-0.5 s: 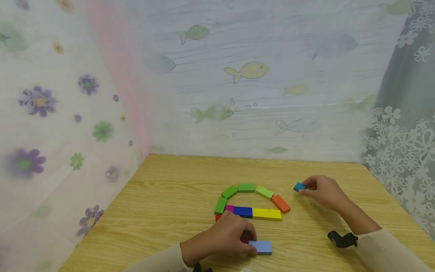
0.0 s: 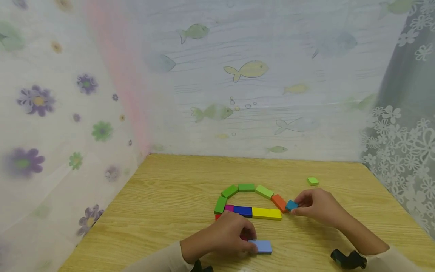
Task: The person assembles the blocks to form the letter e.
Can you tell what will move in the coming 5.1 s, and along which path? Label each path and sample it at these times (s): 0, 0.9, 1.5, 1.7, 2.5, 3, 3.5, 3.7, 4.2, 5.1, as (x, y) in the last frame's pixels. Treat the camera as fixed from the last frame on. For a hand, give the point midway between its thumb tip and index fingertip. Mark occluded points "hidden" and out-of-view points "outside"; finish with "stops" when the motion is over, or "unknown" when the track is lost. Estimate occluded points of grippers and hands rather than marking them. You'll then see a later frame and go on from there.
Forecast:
small teal square block: (292, 206) (280, 238) (277, 241) stops
right hand: (290, 209) (281, 241) (278, 243) (278, 243) (277, 243) (277, 241) (276, 241) (276, 240) (279, 223) (300, 186)

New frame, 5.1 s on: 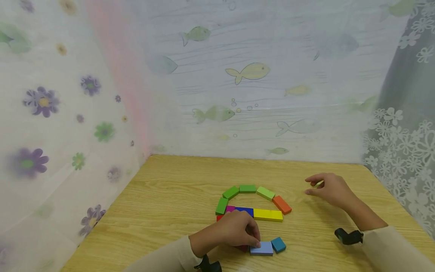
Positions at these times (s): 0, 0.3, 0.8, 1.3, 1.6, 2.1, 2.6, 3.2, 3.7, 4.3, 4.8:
small lime green square block: (316, 184) (316, 184) (315, 183) (314, 182) (314, 183) (313, 184) (309, 188) (302, 205) (300, 219) (294, 232) (289, 235)
right hand: (302, 187) (306, 185) (313, 184) (314, 184) (313, 183) (312, 185) (309, 192) (302, 209) (300, 223) (296, 236) (291, 239)

